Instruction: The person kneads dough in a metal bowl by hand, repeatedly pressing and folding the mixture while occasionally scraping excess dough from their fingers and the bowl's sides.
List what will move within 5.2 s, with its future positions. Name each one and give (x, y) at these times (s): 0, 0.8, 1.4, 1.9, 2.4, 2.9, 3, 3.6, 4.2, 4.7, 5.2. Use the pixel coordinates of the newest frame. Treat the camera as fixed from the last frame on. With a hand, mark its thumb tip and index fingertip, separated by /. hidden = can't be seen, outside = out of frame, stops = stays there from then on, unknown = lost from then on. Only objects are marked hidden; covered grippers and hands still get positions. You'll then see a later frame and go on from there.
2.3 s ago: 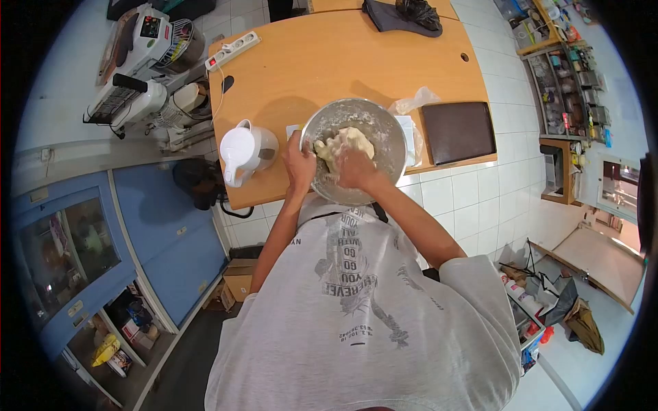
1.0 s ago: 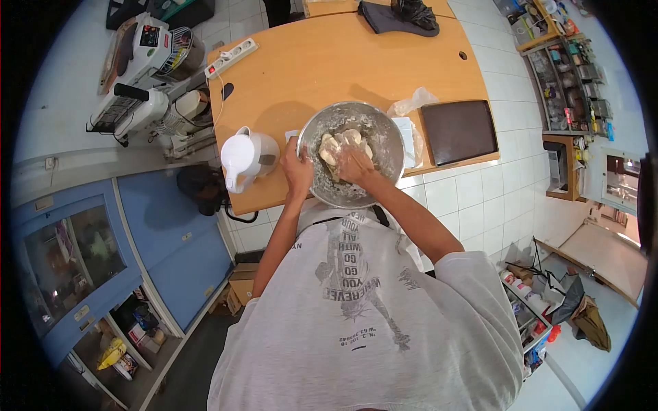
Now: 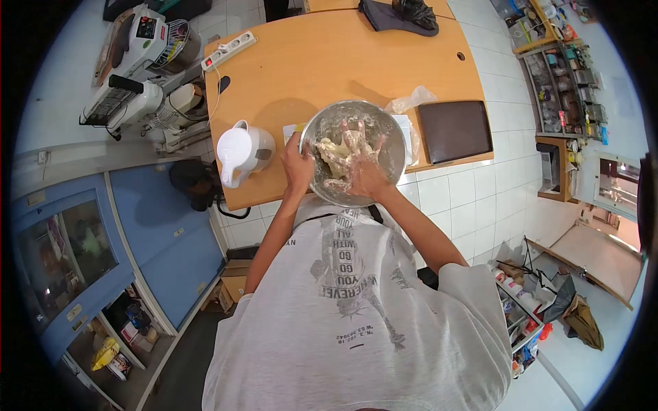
lump of pale dough: (342, 156) (339, 152) (339, 161) (342, 160) (347, 160) (346, 154) (345, 154) (362, 152) (351, 152) stops
right hand: (331, 180)/(325, 147) (328, 157)/(333, 127) (332, 171)/(335, 128) (355, 135)/(355, 114) (330, 173)/(325, 149) (328, 171)/(321, 145) (329, 169)/(320, 142) (330, 162)/(321, 138) (317, 143)/(312, 130) (332, 167)/(324, 138) (333, 169)/(326, 139)

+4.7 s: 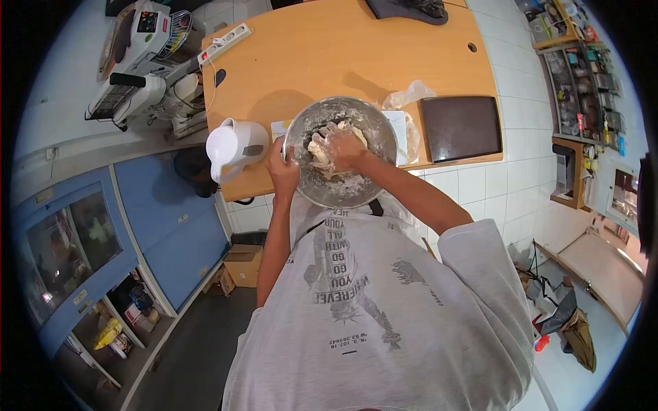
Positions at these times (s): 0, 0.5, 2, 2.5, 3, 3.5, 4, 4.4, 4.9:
right hand: (320, 165)/(313, 134) (322, 166)/(316, 134) (322, 137)/(316, 126) (322, 152)/(324, 135) (362, 108)/(337, 108) (348, 120)/(334, 117) (293, 135)/(291, 122) (317, 156)/(316, 141) (314, 151)/(312, 135)

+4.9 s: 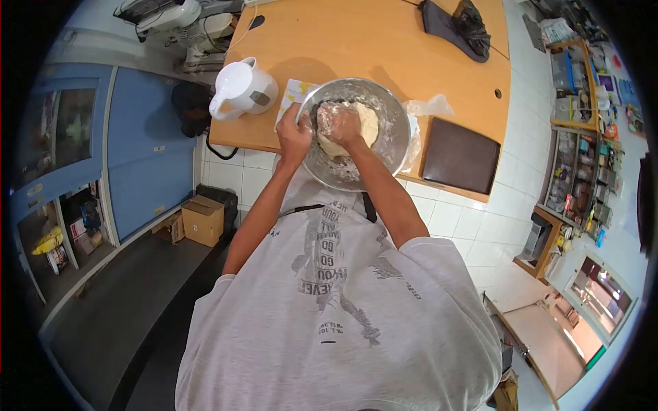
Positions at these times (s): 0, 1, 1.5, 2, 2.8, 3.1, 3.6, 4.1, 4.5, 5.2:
lump of pale dough: (351, 127) (353, 141) (361, 141) (358, 141) (341, 141) (345, 141) (345, 141) (345, 141) (345, 134) (352, 141)
left hand: (309, 108)/(308, 103) (316, 108)/(319, 98) (319, 108)/(323, 100) (319, 112)/(324, 103) (311, 116)/(313, 101) (311, 118)/(313, 104) (310, 115)/(311, 101) stops
right hand: (319, 122)/(323, 107) (358, 85)/(346, 85) (321, 132)/(326, 118) (322, 127)/(328, 116) (343, 118)/(349, 107) (342, 124)/(358, 112) (342, 161)/(349, 141) (330, 156)/(329, 125) (326, 133)/(326, 112) (335, 159)/(342, 126)

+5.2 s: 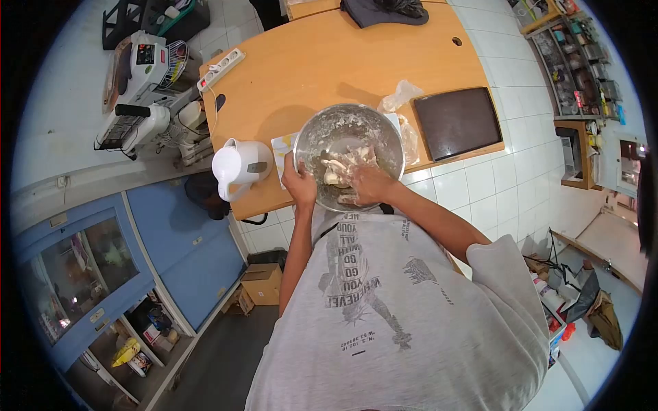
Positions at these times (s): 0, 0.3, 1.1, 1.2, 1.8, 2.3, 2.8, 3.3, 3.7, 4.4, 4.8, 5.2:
right hand: (341, 190)/(332, 160) (334, 174)/(328, 151) (331, 176)/(321, 157) (328, 171)/(322, 149) (340, 201)/(328, 168) (334, 182)/(329, 155) (328, 170)/(327, 149) (341, 194)/(333, 169) (330, 178)/(315, 158) (332, 184)/(322, 158) (342, 190)/(325, 168) (337, 120)/(310, 131)

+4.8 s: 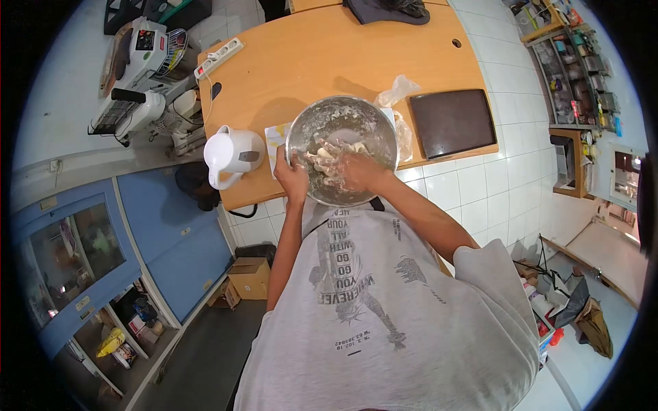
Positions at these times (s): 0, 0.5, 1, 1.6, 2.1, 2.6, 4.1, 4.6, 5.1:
right hand: (334, 182)/(318, 159) (333, 111)/(305, 121) (320, 167)/(317, 146) (321, 169)/(315, 145) (313, 155)/(313, 130) (330, 185)/(317, 164) (344, 188)/(331, 169) (332, 180)/(319, 162) (314, 164)/(307, 146)

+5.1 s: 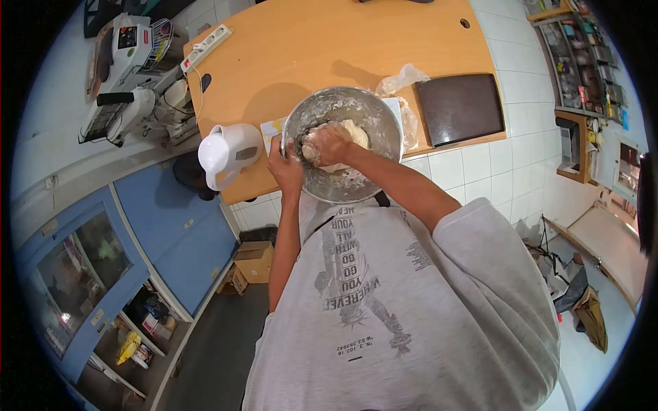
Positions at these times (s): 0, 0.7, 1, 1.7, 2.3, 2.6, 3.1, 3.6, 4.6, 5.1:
lump of pale dough: (338, 144) (350, 148) (354, 148) (344, 146) (340, 141) (338, 140) (348, 161) (343, 165) (344, 161) (349, 165)
right hand: (316, 161)/(307, 141) (332, 192)/(323, 159) (312, 174)/(294, 150) (329, 171)/(316, 145) (317, 149)/(311, 130) (315, 132)/(321, 118) (358, 190)/(350, 169) (340, 176)/(329, 149) (340, 172)/(327, 126) (356, 185)/(332, 145)

